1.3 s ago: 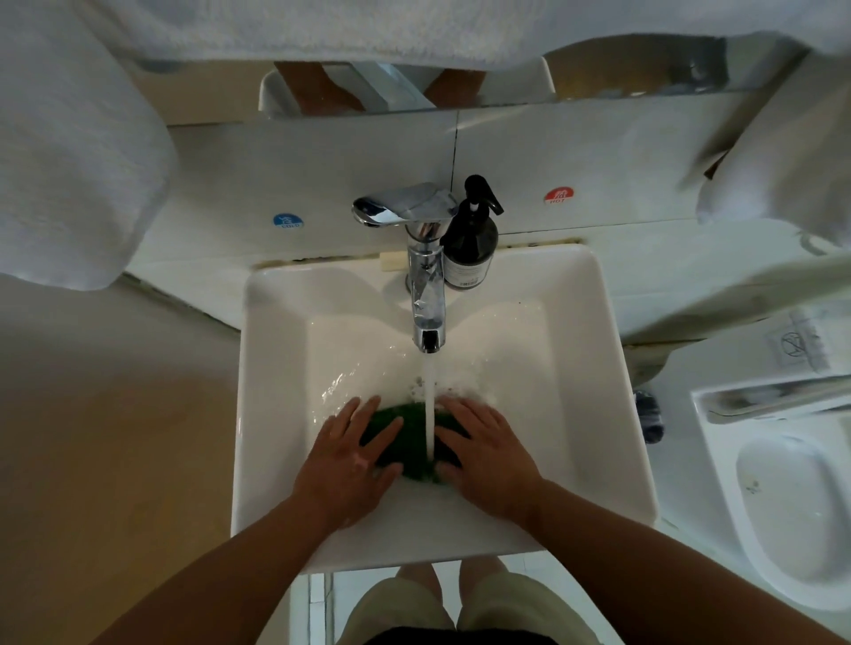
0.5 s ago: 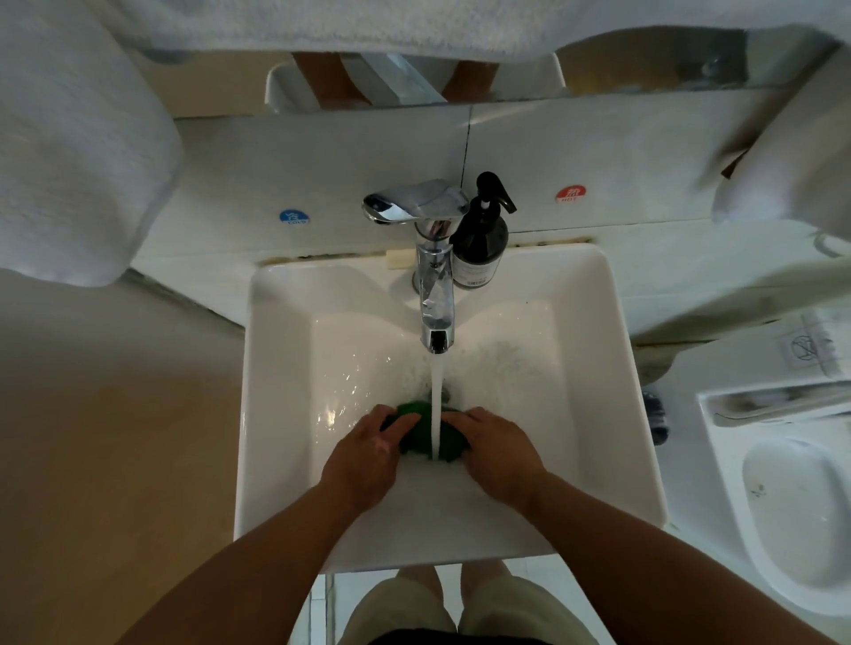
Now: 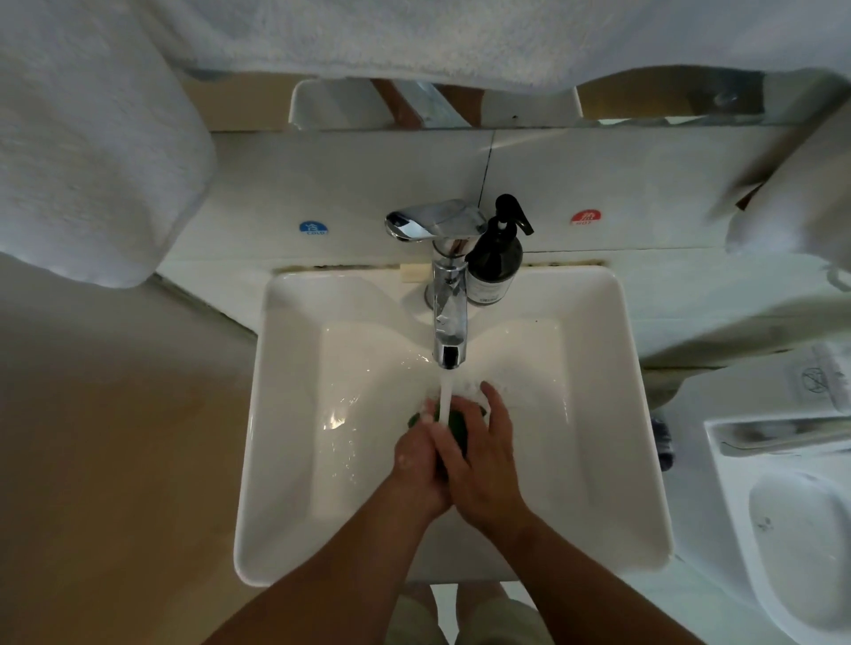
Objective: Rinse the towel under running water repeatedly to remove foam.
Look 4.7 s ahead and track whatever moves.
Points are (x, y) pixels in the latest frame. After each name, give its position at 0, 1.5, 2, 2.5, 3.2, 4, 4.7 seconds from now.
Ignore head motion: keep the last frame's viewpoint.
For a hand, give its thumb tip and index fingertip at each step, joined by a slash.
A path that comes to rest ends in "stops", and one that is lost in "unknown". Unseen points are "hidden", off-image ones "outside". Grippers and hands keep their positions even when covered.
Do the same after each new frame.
green towel: (449, 431) (442, 482) (428, 449) (445, 427) (441, 432) (443, 442) (433, 419)
left hand: (433, 401)/(471, 411) (434, 383)/(453, 416) (443, 402)/(456, 419) (430, 382)/(456, 417) (427, 409)/(451, 409) (428, 406)/(443, 398) (454, 399)/(461, 416)
right hand: (434, 425)/(437, 402) (447, 380)/(441, 404) (433, 435)/(429, 399) (465, 385)/(445, 405) (416, 415)/(417, 417) (447, 392)/(436, 398) (471, 371)/(436, 406)

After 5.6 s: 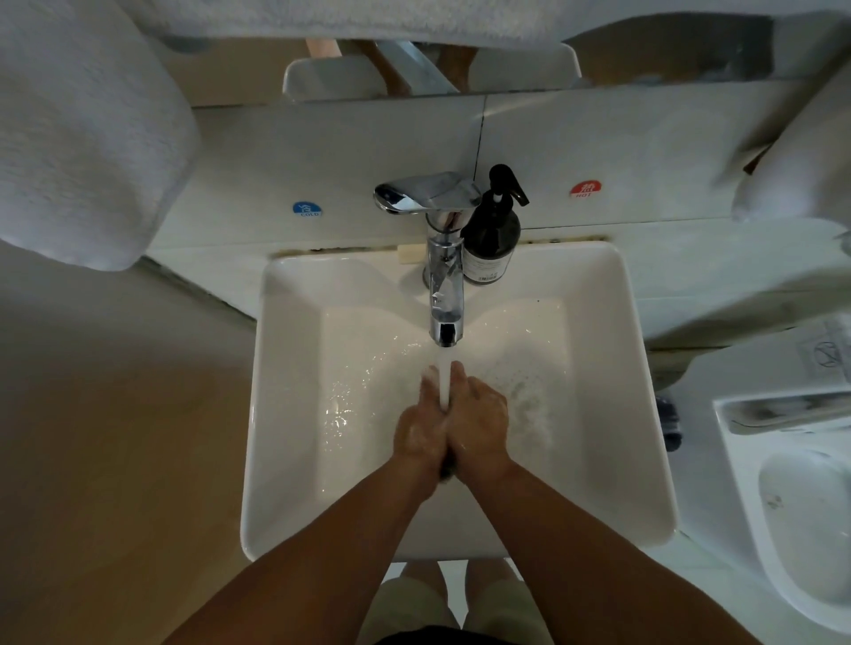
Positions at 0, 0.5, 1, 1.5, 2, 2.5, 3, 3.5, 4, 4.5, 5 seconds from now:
green towel: (447, 460) (455, 412) (453, 456) (450, 417) (448, 411) (446, 405) (448, 407) (449, 409) (451, 400) (445, 429) (462, 434)
left hand: (436, 367)/(465, 398) (437, 385)/(465, 382) (444, 375)/(451, 390) (429, 380)/(455, 384) (446, 368)/(456, 395) (433, 375)/(454, 383) (453, 390)/(443, 394) (431, 385)/(454, 388) (429, 369)/(458, 427) (425, 388)/(457, 403) (460, 389)/(455, 407)
right hand: (449, 361)/(438, 392) (428, 401)/(429, 372) (458, 368)/(448, 392) (422, 404)/(432, 374) (451, 361)/(443, 400) (420, 390)/(428, 370) (461, 358)/(441, 383) (425, 402)/(433, 369) (456, 361)/(453, 382) (418, 407)/(422, 396) (486, 364)/(458, 390)

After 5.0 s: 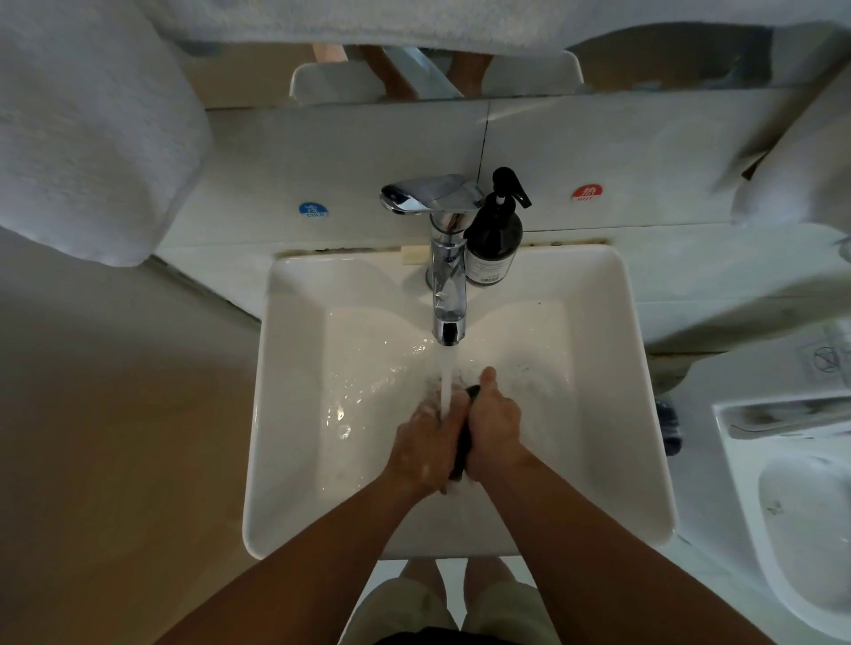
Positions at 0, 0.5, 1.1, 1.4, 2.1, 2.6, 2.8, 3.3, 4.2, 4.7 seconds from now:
green towel: (463, 434) (443, 409) (460, 415) (442, 418) (452, 406) (441, 428) (451, 433) (447, 432) (448, 409) (446, 434)
left hand: (461, 388)/(456, 406) (428, 397)/(458, 403) (465, 394)/(468, 379) (430, 394)/(465, 407) (460, 390)/(453, 373) (422, 389)/(453, 407) (446, 391)/(454, 423) (426, 388)/(454, 397) (430, 386)/(449, 392) (441, 382)/(441, 393)
right hand: (488, 364)/(459, 390) (422, 390)/(426, 391) (477, 380)/(463, 389) (422, 401)/(427, 400) (465, 382)/(462, 383) (431, 380)/(436, 402) (471, 358)/(449, 396) (431, 412)/(432, 389) (426, 407)/(435, 370) (450, 368)/(446, 401)

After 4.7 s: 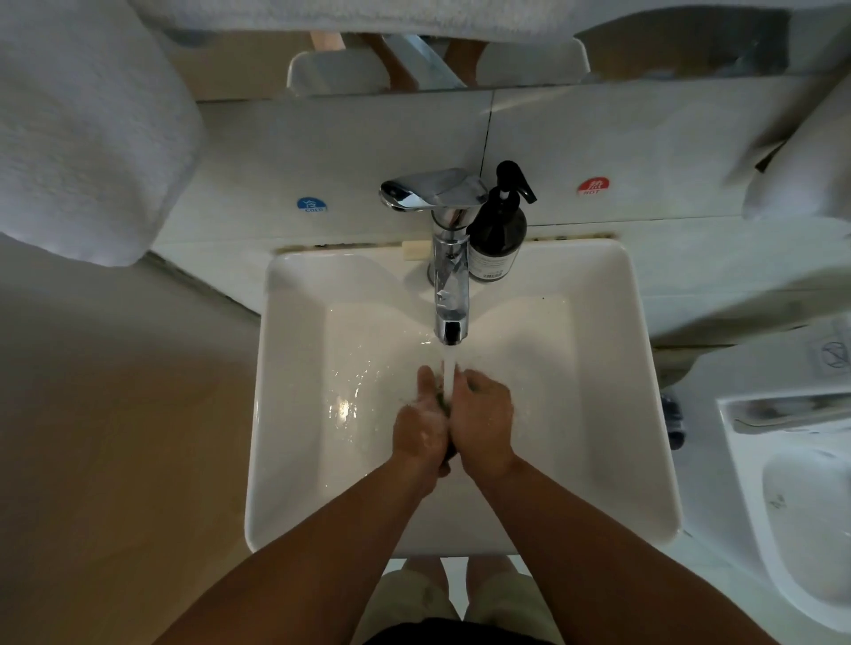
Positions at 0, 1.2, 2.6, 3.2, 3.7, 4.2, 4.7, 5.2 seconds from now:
green towel: (448, 432) (458, 418) (443, 412) (467, 402) (445, 382) (462, 389) (439, 404) (450, 397)
left hand: (443, 380)/(443, 391) (454, 380)/(464, 377) (422, 391)/(459, 392) (454, 371)/(464, 380) (423, 374)/(450, 383) (463, 375)/(461, 360) (419, 358)/(468, 381) (439, 374)/(465, 383)
right hand: (452, 366)/(448, 399) (470, 359)/(451, 381) (420, 398)/(422, 391) (496, 342)/(473, 369) (418, 374)/(427, 388) (466, 357)/(466, 350) (435, 355)/(440, 389) (432, 402)/(434, 372)

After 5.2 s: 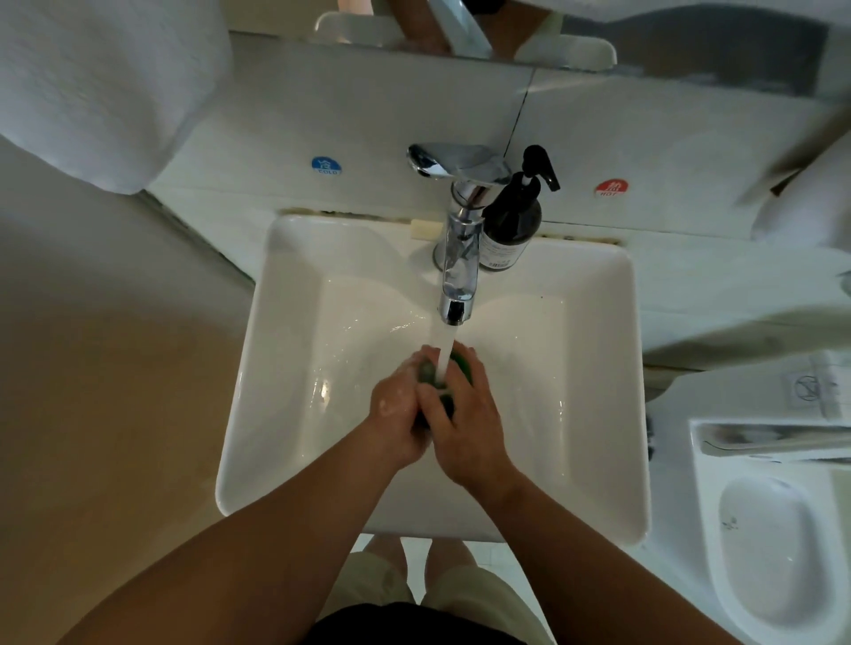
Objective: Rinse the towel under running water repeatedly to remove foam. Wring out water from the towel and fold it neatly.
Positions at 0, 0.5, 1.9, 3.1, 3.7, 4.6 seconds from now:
green towel: (440, 380) (435, 404) (437, 380) (469, 387) (674, 410) (704, 251)
left hand: (433, 356)/(457, 368) (426, 358)/(446, 378) (437, 412)/(426, 366) (391, 439)/(393, 364) (666, 264)/(651, 261) (389, 268)/(401, 191)
right hand: (423, 382)/(427, 354) (450, 341)/(427, 377) (492, 396)/(500, 362) (562, 347)/(523, 250) outside unknown

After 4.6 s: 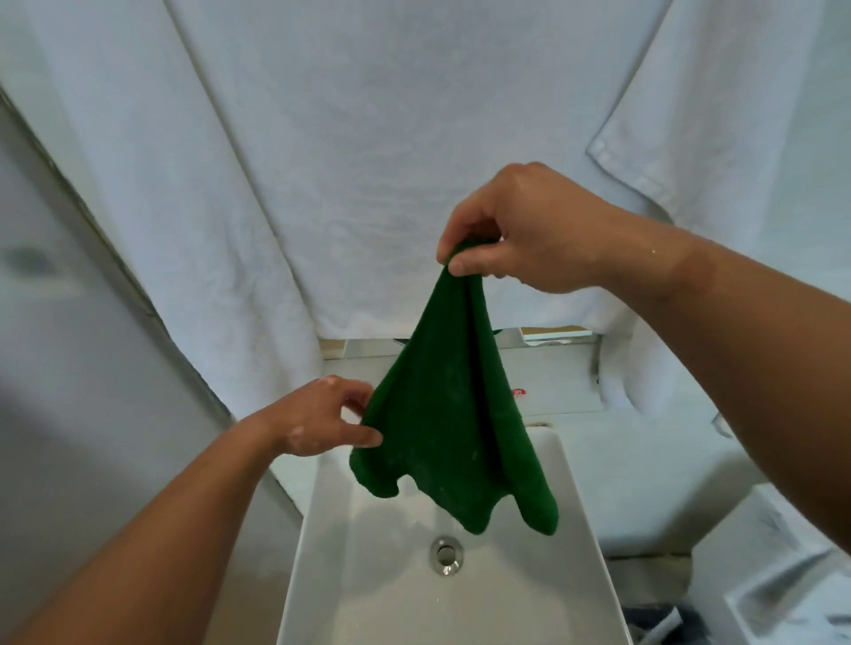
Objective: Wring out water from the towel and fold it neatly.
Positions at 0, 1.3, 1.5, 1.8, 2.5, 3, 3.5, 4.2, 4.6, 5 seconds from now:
green towel: (452, 410) (468, 393) (439, 397) (429, 438) (449, 437) (451, 488) (446, 512) (456, 519) (439, 529) (448, 533)
left hand: (388, 435)/(392, 410) (471, 374)/(510, 340) (405, 359)/(418, 316) (385, 471)/(400, 425) (479, 483)/(477, 430) (439, 467)/(460, 448) (429, 527)/(433, 511) (433, 503)/(441, 499) (430, 514)/(448, 495) (446, 555)/(440, 560)
right hand: (450, 266)/(441, 259) (403, 452)/(439, 382) (435, 434)/(455, 388) (445, 441)/(431, 401) (452, 410)/(450, 358) (440, 476)/(407, 490) (454, 529)/(448, 497) (462, 499)/(441, 522) (428, 569)/(442, 537) (473, 540)/(470, 527)

